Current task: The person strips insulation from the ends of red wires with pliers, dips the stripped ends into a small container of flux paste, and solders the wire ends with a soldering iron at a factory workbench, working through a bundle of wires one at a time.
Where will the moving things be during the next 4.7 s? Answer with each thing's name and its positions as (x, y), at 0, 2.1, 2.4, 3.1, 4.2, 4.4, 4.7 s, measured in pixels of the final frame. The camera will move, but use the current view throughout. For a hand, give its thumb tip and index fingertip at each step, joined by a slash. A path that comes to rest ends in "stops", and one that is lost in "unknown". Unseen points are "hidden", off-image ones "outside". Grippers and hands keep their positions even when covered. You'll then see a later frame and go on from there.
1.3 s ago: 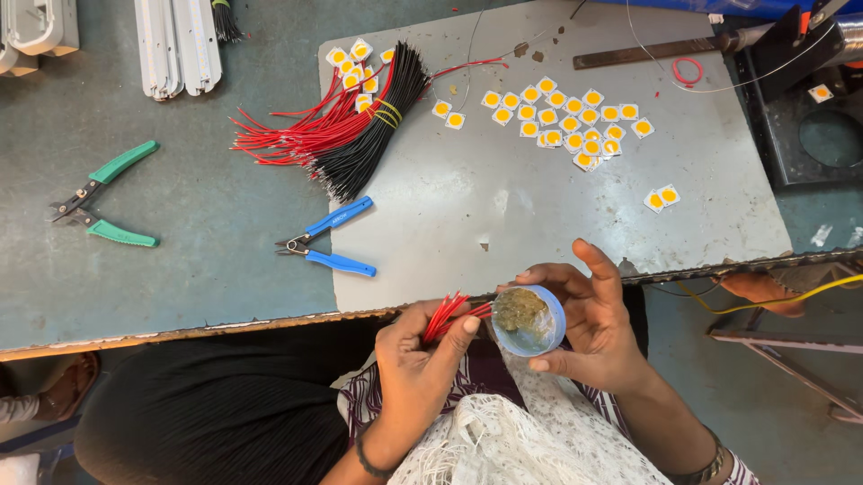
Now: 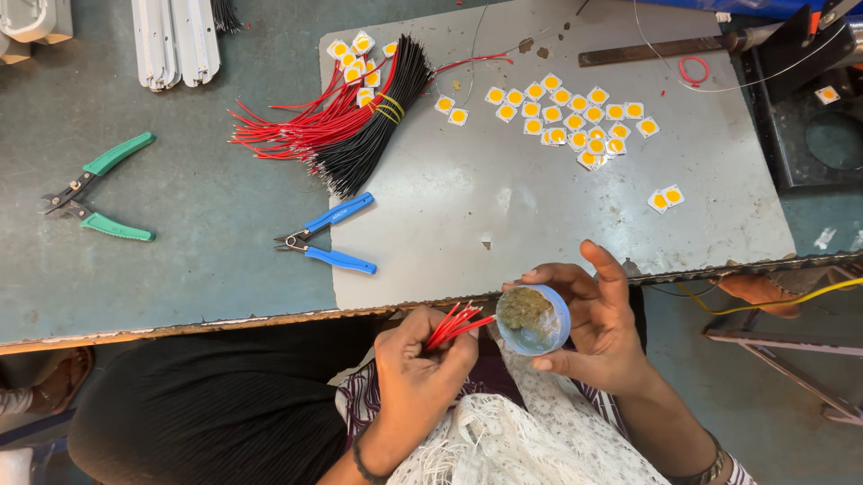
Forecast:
small blue flux container: (533, 319) hidden (730, 120) stops
small bunch of red wires: (453, 326) hidden (425, 164) (496, 190) (411, 85) (423, 93) (446, 115)

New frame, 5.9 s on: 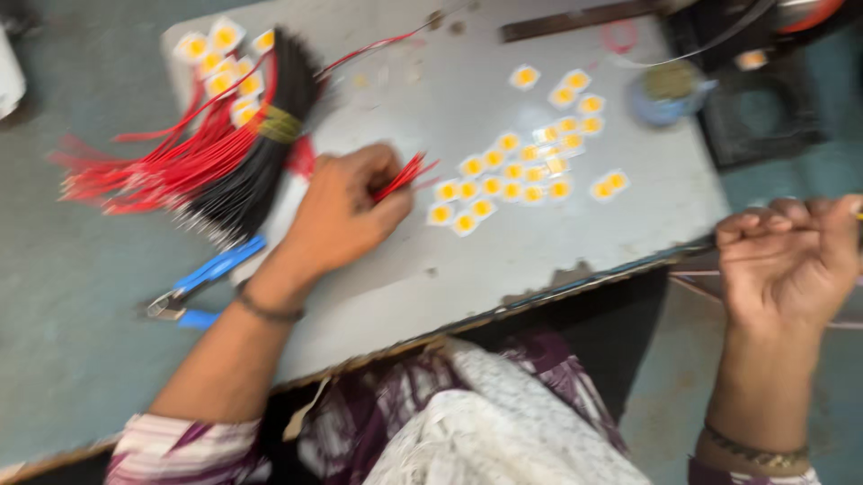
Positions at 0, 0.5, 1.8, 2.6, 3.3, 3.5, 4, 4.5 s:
small bunch of red wires: (384, 186) (348, 203) (354, 217) (358, 222) (357, 219) (357, 219) (365, 218) (371, 245)
yellow and blue soldering iron: hidden outside (852, 248) (854, 236) (833, 208) (833, 209) (797, 217) (755, 212)
left hand: (402, 197)/(388, 195) (386, 219)/(373, 212) (395, 235)/(385, 224) (400, 242)/(389, 223) (402, 238)/(389, 221) (403, 237)/(389, 221) (417, 235)/(404, 212) (414, 260)/(407, 241)
right hand: (835, 216)/(809, 224) outside outside outside (860, 177)/(846, 197) (858, 177)/(846, 193) (844, 191)/(808, 206) (821, 220)/(754, 208)

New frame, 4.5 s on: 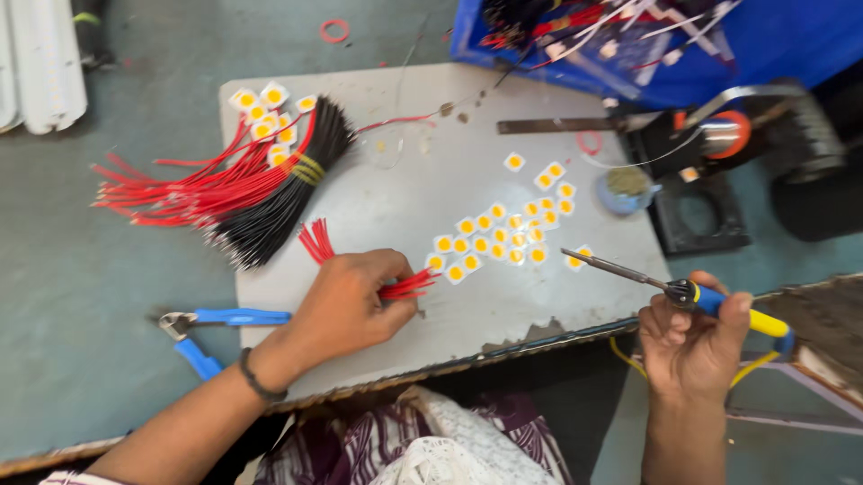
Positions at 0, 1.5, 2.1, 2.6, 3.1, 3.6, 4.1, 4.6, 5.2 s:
small bunch of red wires: (371, 283) (377, 311) (387, 331) (385, 336) stops
yellow and blue soldering iron: (701, 298) (509, 279) (509, 294) (650, 319) (629, 351) (605, 350) (607, 353) (605, 348) (601, 348)
white and yellow LED chip: (436, 261) (464, 306) (460, 318) stops
left hand: (408, 301)/(404, 284) (428, 336)/(425, 314) (437, 358)/(431, 324) (423, 350)/(421, 340) (426, 346)/(423, 337) stops
right hand: (748, 305)/(697, 290) (471, 318)/(484, 288) (481, 324)/(488, 298) (656, 345)/(671, 305) (651, 344)/(646, 337) (608, 344)/(608, 340) (613, 351)/(613, 342) (606, 347)/(607, 338) (599, 348)/(600, 338)

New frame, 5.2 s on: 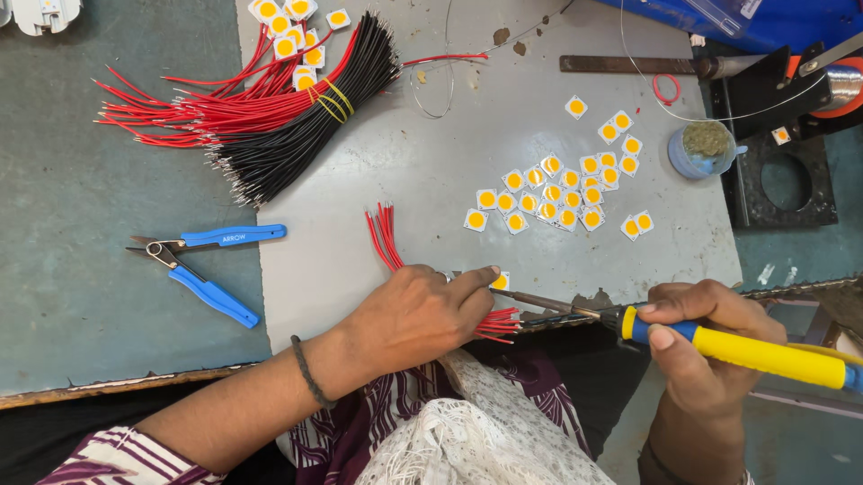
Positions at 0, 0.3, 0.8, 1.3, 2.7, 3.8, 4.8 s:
small bunch of red wires: (421, 298) (421, 296) (420, 297) (367, 238) (396, 269) (403, 280) (401, 281)
yellow and blue soldering iron: (658, 329) (665, 330) (671, 329) (663, 261) (538, 252) (675, 339) (656, 342)
white and yellow LED chip: (499, 282) (500, 280) (498, 281) (441, 202) (472, 192) stops
white and yellow LED chip: (476, 220) (476, 220) (476, 220) (476, 220) (492, 277) stops
left hand: (463, 310)/(456, 303) (464, 313)/(458, 302) (464, 313)/(460, 301) (423, 249)/(420, 228) (459, 313)/(454, 290) (450, 313)/(455, 295) (455, 313)/(455, 297)
right hand: (658, 329)/(656, 317) (672, 329)/(670, 318) (680, 326)/(679, 318) (668, 298)/(668, 258) (497, 291)/(522, 257) (709, 342)/(692, 335) (672, 340)/(668, 326)

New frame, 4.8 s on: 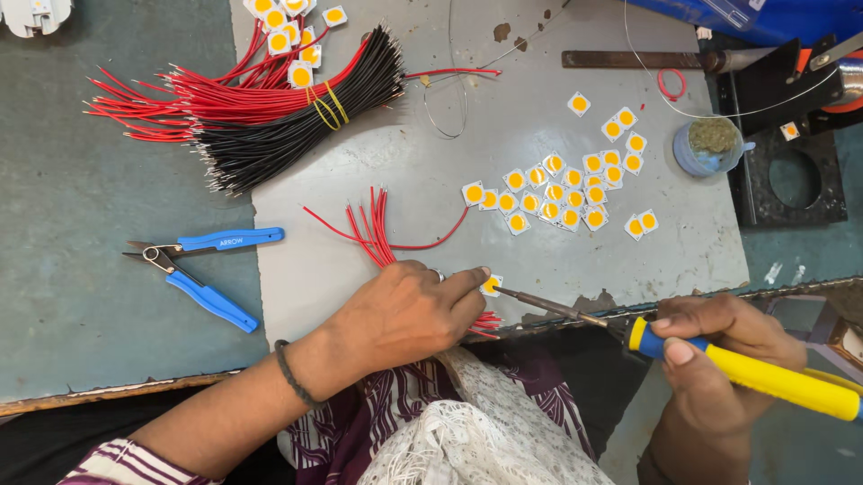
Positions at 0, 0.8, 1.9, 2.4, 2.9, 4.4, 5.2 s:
small bunch of red wires: (402, 283) (403, 282) (398, 270) (341, 222) (406, 255) (405, 267) (404, 265)
yellow and blue soldering iron: (661, 344) (654, 346) (584, 230) (584, 250) (581, 249) (687, 338) (652, 357)
white and yellow LED chip: (473, 194) (473, 194) (473, 194) (448, 183) (468, 162) stops
white and yellow LED chip: (492, 284) (492, 284) (491, 281) (431, 189) (437, 197) stops
white and yellow LED chip: (518, 222) (518, 222) (518, 222) (518, 222) (518, 222) (498, 278) (498, 279)
left hand: (456, 315)/(456, 298) (453, 313)/(454, 299) (459, 311)/(456, 291) (428, 219)/(423, 202) (461, 297)/(467, 276) (454, 314)/(461, 291) (459, 318)/(467, 290)
right hand: (677, 343)/(672, 328) (663, 349)/(662, 333) (556, 273)/(566, 243) (540, 271)/(560, 263) (521, 285)/(550, 265) (711, 344)/(705, 325) (640, 371)/(646, 345)

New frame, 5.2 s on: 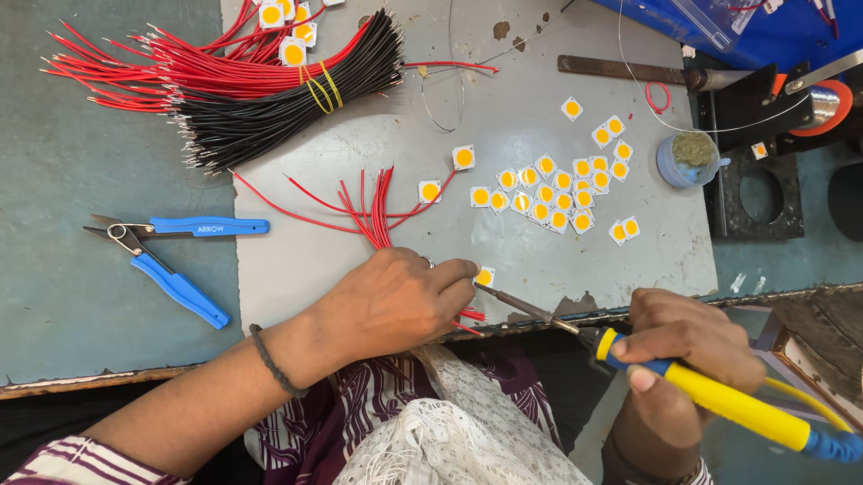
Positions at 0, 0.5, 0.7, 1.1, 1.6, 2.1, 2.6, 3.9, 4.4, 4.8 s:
small bunch of red wires: (391, 259) (392, 259) (393, 260) (393, 259) (393, 258) (373, 253) (364, 254) (395, 256) stops
yellow and blue soldering iron: (636, 358) (641, 358) (633, 354) (639, 360) (632, 353) (762, 340) (789, 293) (605, 145) (604, 160) (609, 156)
white and yellow LED chip: (484, 278) (483, 278) (484, 278) (484, 278) (484, 277) (478, 281) (465, 279) (484, 278) stops
left hand: (445, 315)/(454, 287) (443, 312)/(451, 287) (444, 314)/(452, 287) (445, 316)/(450, 289) (447, 317)/(454, 287) (436, 329)/(442, 292) (420, 325)/(435, 285) (449, 316)/(453, 291) stops
right hand: (626, 372)/(630, 347) (637, 367)/(641, 342) (626, 369)/(629, 342) (638, 375)/(639, 346) (632, 366)/(633, 340) (776, 343)/(769, 325) (801, 288)/(797, 276) (603, 141)/(602, 122) (611, 159)/(607, 146) (619, 151)/(615, 142)

